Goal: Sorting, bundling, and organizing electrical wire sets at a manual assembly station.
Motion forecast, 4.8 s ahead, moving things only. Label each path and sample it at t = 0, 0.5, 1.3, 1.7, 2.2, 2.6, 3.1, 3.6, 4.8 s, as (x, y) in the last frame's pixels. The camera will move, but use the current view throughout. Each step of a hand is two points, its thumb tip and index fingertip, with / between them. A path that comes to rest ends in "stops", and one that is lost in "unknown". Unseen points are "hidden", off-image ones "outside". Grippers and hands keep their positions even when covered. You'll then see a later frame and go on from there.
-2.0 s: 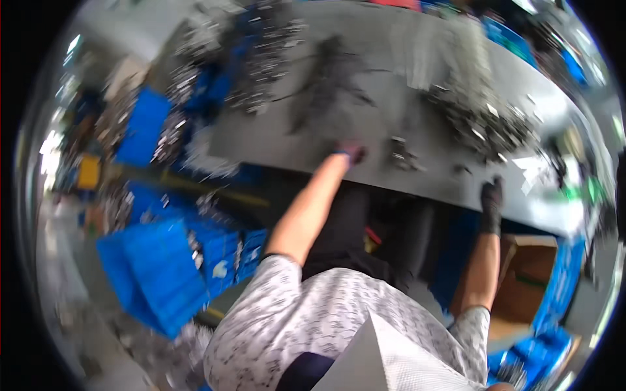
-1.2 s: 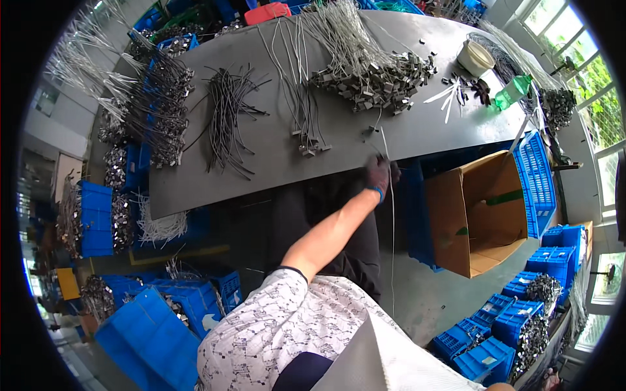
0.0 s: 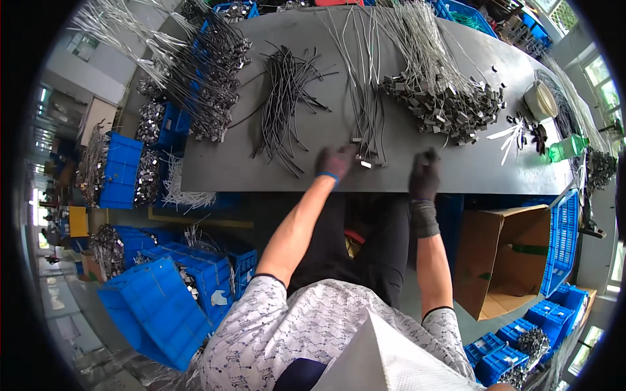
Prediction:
silver wire with metal end piece: hidden (459, 147) (430, 242) (427, 232) (419, 225) (423, 187) (391, 109) hidden hidden
thin black sleeve: hidden (300, 119) (438, 130) (377, 85) (363, 84) (419, 139) (397, 139) hidden hidden
silver wire with metal end piece: hidden hidden hidden hidden hidden hidden hidden (449, 100) (417, 241)
thin black sleeve: hidden hidden hidden hidden hidden hidden hidden (300, 124) (423, 110)
left hand: (362, 149)/(354, 153) (317, 143)/(317, 147) (447, 162)/(448, 163) (414, 122)/(415, 125) (392, 118)/(393, 120) (427, 186)/(426, 185) (403, 182)/(402, 183) (308, 152)/(298, 151) (443, 145)/(441, 150)
right hand: (427, 159)/(437, 156) (439, 185)/(441, 183) (389, 345)/(389, 340) (399, 333)/(398, 329) (402, 333)/(401, 329) (418, 273)/(419, 268) (416, 169)/(412, 168) (440, 131)/(454, 126) (396, 347)/(396, 346)

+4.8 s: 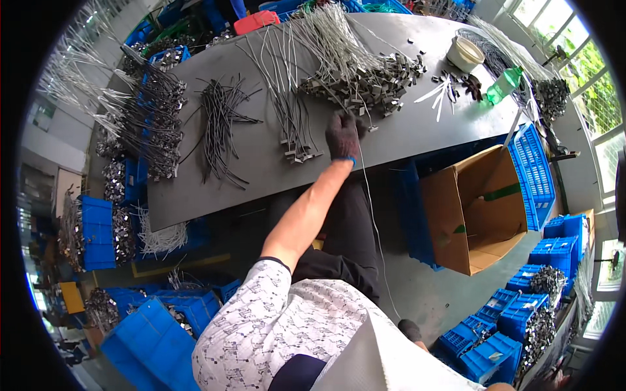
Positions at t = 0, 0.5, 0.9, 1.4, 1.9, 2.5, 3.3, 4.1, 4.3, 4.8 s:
silver wire with metal end piece: (372, 215) (356, 159) (306, 102) hidden hidden hidden hidden hidden hidden hidden
thin black sleeve: (328, 92) (350, 140) (312, 129) hidden hidden hidden hidden hidden hidden hidden
silver wire with metal end piece: hidden hidden hidden (374, 100) (388, 179) (366, 210) (327, 109) hidden hidden hidden
thin black sleeve: hidden hidden hidden (229, 150) (292, 151) (301, 82) (335, 127) hidden hidden hidden
silver wire with metal end piece: hidden hidden hidden hidden hidden hidden hidden (356, 122) (391, 177) (378, 219)
thin black sleeve: hidden hidden hidden hidden hidden hidden hidden (223, 162) (282, 139) (328, 107)
left hand: (357, 115)/(357, 120) (368, 185)/(367, 184) (328, 159)/(330, 160) (251, 179)/(246, 183) (317, 169)/(317, 167) (345, 112)/(345, 115) (345, 167)/(344, 168) (259, 179)/(258, 179) (321, 163)/(320, 164) (355, 128)/(357, 133)
right hand: (400, 328)/(399, 327) (387, 237)/(388, 234) (342, 145)/(339, 146) (366, 133)/(367, 134) (400, 301)/(400, 299) (401, 326)/(400, 324) (351, 164)/(355, 154) (382, 215)/(382, 207) (405, 298)/(405, 297) (398, 332)/(397, 328)

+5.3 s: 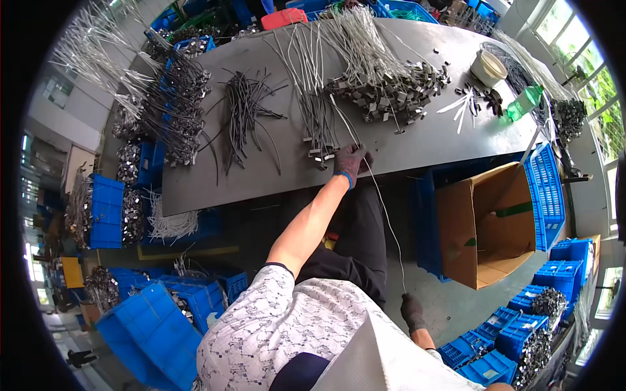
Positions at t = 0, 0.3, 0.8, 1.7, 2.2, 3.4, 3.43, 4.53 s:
silver wire with metal end piece: (379, 191) (385, 215) (376, 198) (382, 204) (373, 203) (330, 97) (324, 95) hidden
thin black sleeve: (341, 117) (298, 84) (328, 103) (322, 84) (291, 83) (335, 115) (329, 115) hidden
left hand: (363, 144)/(363, 150) (336, 112)/(340, 118) (345, 122)/(346, 127) (336, 103)/(338, 108) (324, 101)/(326, 104) (350, 151)/(346, 153) (341, 145)/(337, 149) (395, 174)/(395, 178)
right hand: (403, 301)/(403, 301) (412, 319)/(412, 316) (407, 313)/(406, 310) (409, 317)/(408, 315) (407, 313)/(407, 312) (364, 147)/(371, 142) (357, 140)/(363, 136) (398, 318)/(398, 317)

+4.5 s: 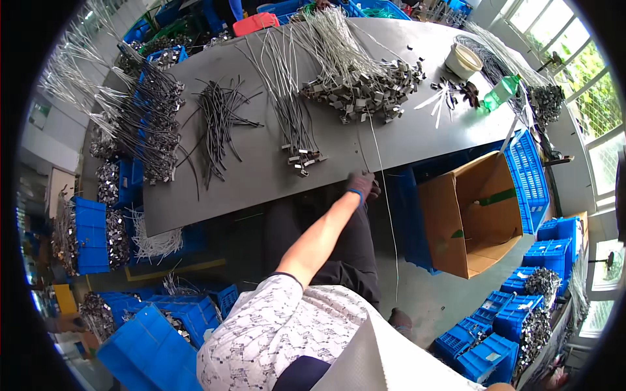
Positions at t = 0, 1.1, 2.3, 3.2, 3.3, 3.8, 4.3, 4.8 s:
silver wire with metal end piece: (387, 200) (359, 204) (320, 109) hidden hidden hidden hidden hidden
thin black sleeve: (360, 145) (330, 157) (328, 130) hidden hidden hidden hidden hidden
silver wire with metal end piece: hidden hidden hidden (388, 103) (379, 102) (374, 108) (392, 187) (376, 215)
thin black sleeve: hidden hidden hidden (251, 146) (248, 144) (297, 154) (351, 154) (318, 98)
left hand: (375, 174)/(375, 178) (352, 184)/(353, 183) (341, 169)/(337, 170) (264, 170)/(266, 173) (262, 170)/(262, 173) (326, 171)/(327, 172) (386, 176)/(386, 179) (341, 115)/(345, 120)
right hand: (394, 314)/(394, 313) (400, 315)/(398, 309) (345, 163)/(349, 152) (397, 138)/(396, 139) (382, 146)/(380, 142) (399, 157)/(389, 158) (403, 317)/(400, 316) (399, 328)/(398, 327)

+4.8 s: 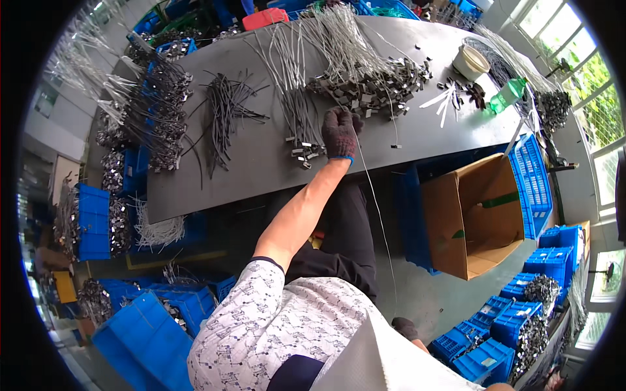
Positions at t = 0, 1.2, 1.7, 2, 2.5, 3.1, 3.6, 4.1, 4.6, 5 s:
silver wire with metal end piece: (390, 103) hidden (392, 101) (394, 171) (381, 211) (367, 190) (345, 111) hidden hidden hidden
thin black sleeve: hidden hidden (215, 138) (269, 139) (352, 115) (354, 126) (354, 133) hidden hidden hidden
silver wire with metal end piece: hidden hidden hidden hidden hidden hidden hidden hidden (387, 89) (398, 102)
thin black sleeve: hidden hidden hidden hidden hidden hidden hidden hidden (231, 130) (242, 145)
left hand: (347, 108)/(351, 113) (268, 151)/(264, 150) (236, 165)/(232, 168) (305, 156)/(306, 155) (370, 131)/(373, 136) (366, 164)/(365, 162) (368, 173)/(364, 176) (270, 138)/(269, 143) (247, 142)/(242, 145) (268, 152)/(273, 157)
right hand: (394, 326)/(393, 326) (373, 134)/(384, 127) (384, 168)/(385, 169) (405, 290)/(405, 287) (388, 323)/(388, 321) (387, 310)/(386, 307) (371, 183)/(373, 178) (373, 105)/(380, 94) (394, 114)/(402, 117) (396, 153)/(395, 152)

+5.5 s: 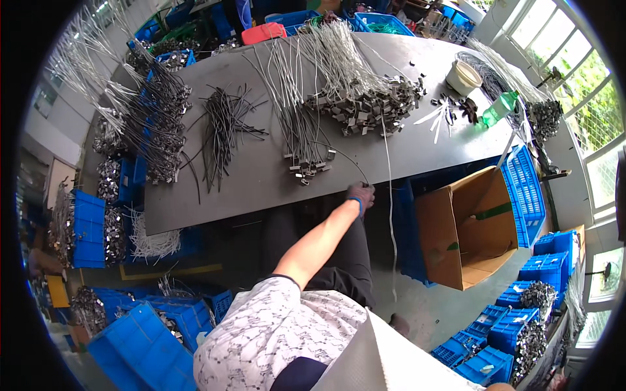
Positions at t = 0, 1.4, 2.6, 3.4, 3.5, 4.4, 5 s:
silver wire with metal end piece: (390, 195) (322, 124) (318, 119) hidden hidden hidden hidden
thin black sleeve: (342, 154) (327, 145) (322, 137) hidden hidden hidden hidden
silver wire with metal end piece: hidden hidden hidden (404, 128) (388, 159) (363, 212) (340, 131)
thin black sleeve: hidden hidden hidden (229, 156) (237, 163) (320, 82) (346, 147)
left hand: (373, 187)/(373, 187) (342, 182)/(343, 182) (294, 162)/(296, 157) (248, 181)/(249, 181) (263, 182)/(263, 182) (355, 125)/(356, 128) (355, 189)/(352, 189)
right hand: (390, 323)/(391, 321) (349, 172)/(347, 174) (342, 149)/(345, 146) (398, 203)/(398, 203) (395, 246)/(398, 240) (395, 326)/(393, 323) (370, 182)/(370, 177)

